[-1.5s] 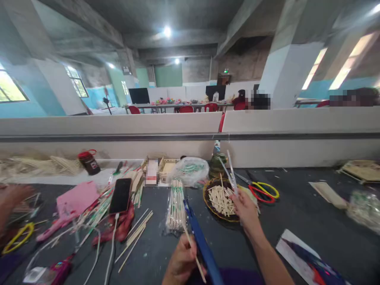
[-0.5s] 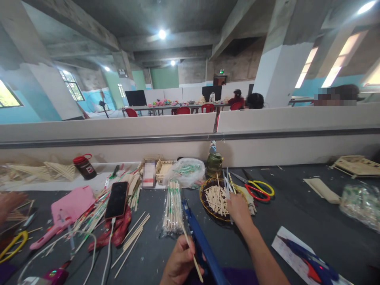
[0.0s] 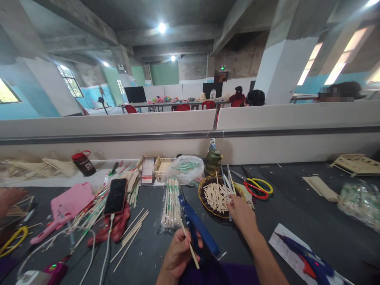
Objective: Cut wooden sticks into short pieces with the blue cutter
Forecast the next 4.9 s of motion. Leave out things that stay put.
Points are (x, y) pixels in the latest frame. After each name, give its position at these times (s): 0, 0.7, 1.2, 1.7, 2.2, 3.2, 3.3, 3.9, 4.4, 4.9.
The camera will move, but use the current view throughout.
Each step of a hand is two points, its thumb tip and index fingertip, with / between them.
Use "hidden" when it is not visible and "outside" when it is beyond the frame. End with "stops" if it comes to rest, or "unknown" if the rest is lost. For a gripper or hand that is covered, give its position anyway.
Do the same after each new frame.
blue cutter: (196, 223) (198, 223) (197, 223) (198, 223) (205, 214) (221, 224) (221, 225) (223, 200) (224, 187) (223, 185)
bunch of translucent glue sticks: (229, 183) (242, 179) (227, 181) (228, 181) (234, 189) stops
short wooden stick: (194, 256) (195, 255) (194, 255) (195, 255) (197, 245) (195, 223) (195, 222) (199, 201) (192, 194) (197, 201)
thin wooden stick: (189, 241) (190, 241) (189, 241) (190, 240) (190, 227) (195, 214) (195, 214) (199, 198) (193, 196) (196, 195)
left hand: (190, 243)/(189, 241) (191, 242)/(190, 240) (191, 242)/(190, 240) (191, 242)/(191, 241) (196, 234)/(197, 234) (199, 231)/(202, 233) (199, 231)/(202, 234) (205, 209)/(207, 211) (199, 201)/(201, 201) (202, 204)/(202, 201)
right hand: (230, 203)/(228, 198) (256, 196)/(252, 191) (243, 189)/(239, 189) (243, 188)/(241, 189) (219, 216)/(204, 213) (217, 233)/(215, 220) (215, 234)/(214, 222) (214, 208)/(213, 198) (217, 196)/(214, 188) (217, 197)/(215, 189)

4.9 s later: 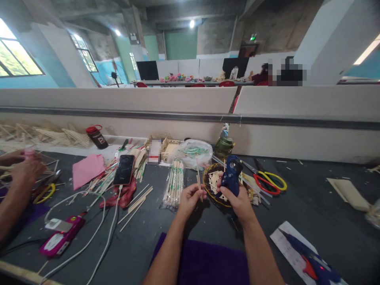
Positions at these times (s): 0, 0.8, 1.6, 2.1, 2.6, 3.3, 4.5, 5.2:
blue cutter: (231, 176) (209, 185) (234, 177) (230, 180) (216, 207) (216, 221) stops
short wooden stick: (199, 187) hidden (207, 191) (197, 199) (194, 200) (200, 196) hidden hidden
thin wooden stick: (199, 180) hidden (209, 188) (198, 187) (193, 190) (203, 190) (234, 186) (239, 176)
left hand: (204, 190)/(204, 188) (206, 202)/(208, 202) (208, 197)/(210, 200) (202, 191)/(203, 193) (198, 186)/(199, 189) (205, 198)/(206, 202) (138, 200)/(141, 201) (149, 176)/(148, 176)
right hand: (221, 186)/(220, 178) (202, 192)/(202, 184) (225, 183)/(225, 178) (232, 188)/(231, 176) (217, 215)/(219, 205) (213, 201)/(213, 193) (232, 176)/(232, 178) (236, 178)/(234, 178)

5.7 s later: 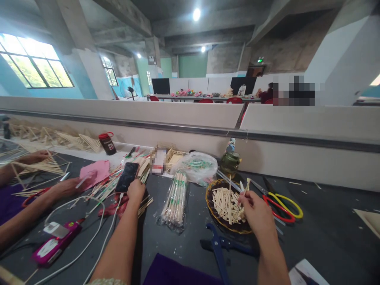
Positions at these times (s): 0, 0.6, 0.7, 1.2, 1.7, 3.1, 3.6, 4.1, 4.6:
short wooden stick: hidden (157, 191) (163, 190) (193, 205) (193, 206) (199, 214) (195, 209) hidden hidden
thin wooden stick: (247, 190) (243, 190) (245, 189) (219, 199) (207, 213) (275, 219) hidden hidden hidden
pair of wooden chopsticks: (143, 171) (167, 192) (173, 182) (212, 189) (203, 201) (274, 204) (227, 226) (205, 202) (192, 197)
clear and green chopstick wrapper: (143, 171) (167, 192) (173, 182) (211, 191) (202, 205) (209, 213) (203, 220) (197, 214) (195, 207)
left hand: (143, 185)/(143, 186) (168, 191)/(165, 194) (175, 191)/(171, 190) (206, 211)/(203, 209) (204, 209)/(204, 207) (204, 216)/(206, 220) (207, 212)/(205, 216) (195, 199)/(199, 205) (196, 199)/(201, 198)
right hand: (242, 197)/(241, 200) (239, 196)/(238, 197) (239, 195)/(239, 196) (218, 191)/(220, 192) (202, 199)/(206, 203) (282, 196)/(278, 197) (211, 197)/(210, 198) (199, 208)/(197, 213) (199, 206)/(196, 207)

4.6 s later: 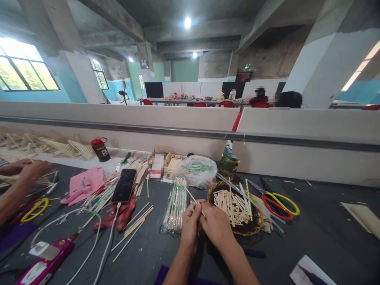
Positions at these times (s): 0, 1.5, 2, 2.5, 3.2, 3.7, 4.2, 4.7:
short wooden stick: hidden (171, 204) (175, 204) (170, 205) (198, 218) (202, 215) (205, 211) (204, 216)
pair of wooden chopsticks: (196, 202) (190, 220) (192, 215) (186, 218) (205, 222) (203, 218) (207, 211) (208, 212)
left hand: (201, 204)/(205, 202) (180, 195)/(187, 197) (183, 196)/(190, 199) (181, 196)/(188, 202) (204, 216)/(210, 217) (212, 234)/(214, 230) (206, 228)/(211, 223) (206, 229)/(212, 229)
right hand: (203, 211)/(200, 212) (196, 165)/(194, 166) unknown

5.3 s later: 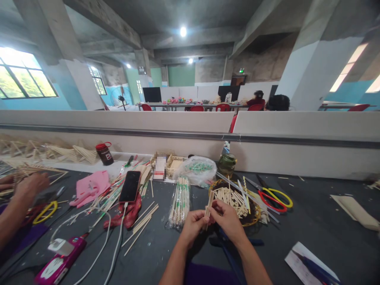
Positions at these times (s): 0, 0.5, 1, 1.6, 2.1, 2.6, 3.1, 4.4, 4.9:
short wooden stick: (207, 211) (206, 211) (208, 211) (206, 208) (205, 208) (198, 212) (187, 205) (189, 205) (198, 210)
pair of wooden chopsticks: (211, 203) (208, 200) (210, 200) (208, 200) (206, 204) (193, 197) (176, 196) (181, 196) (198, 202)
left hand: (211, 218)/(214, 219) (210, 215)/(212, 213) (212, 217)/(213, 215) (213, 221)/(214, 220) (211, 219)/(213, 223) (201, 211)/(203, 210) (187, 202)/(187, 199) (190, 201)/(192, 200) (203, 212)/(207, 215)
right hand: (208, 207)/(209, 210) (240, 196)/(239, 192) (227, 201)/(224, 198) (205, 210)/(201, 214) (205, 212)/(202, 216) (212, 220)/(209, 223) (207, 230)/(203, 230) (205, 162)/(202, 163) (202, 206)/(198, 201)

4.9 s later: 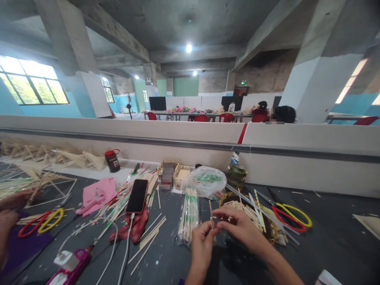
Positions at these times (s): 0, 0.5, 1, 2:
short wooden stick: (213, 225) (218, 247) (222, 250) (219, 252)
pair of wooden chopsticks: (211, 216) (216, 233) (220, 236) (215, 235)
left hand: (218, 228)/(222, 232) (222, 250)/(224, 247) (224, 254)/(223, 245) (221, 251)/(222, 244)
right hand: (218, 222)/(212, 215) (219, 238)/(215, 242) (223, 243)/(220, 247) (218, 239)/(215, 242)

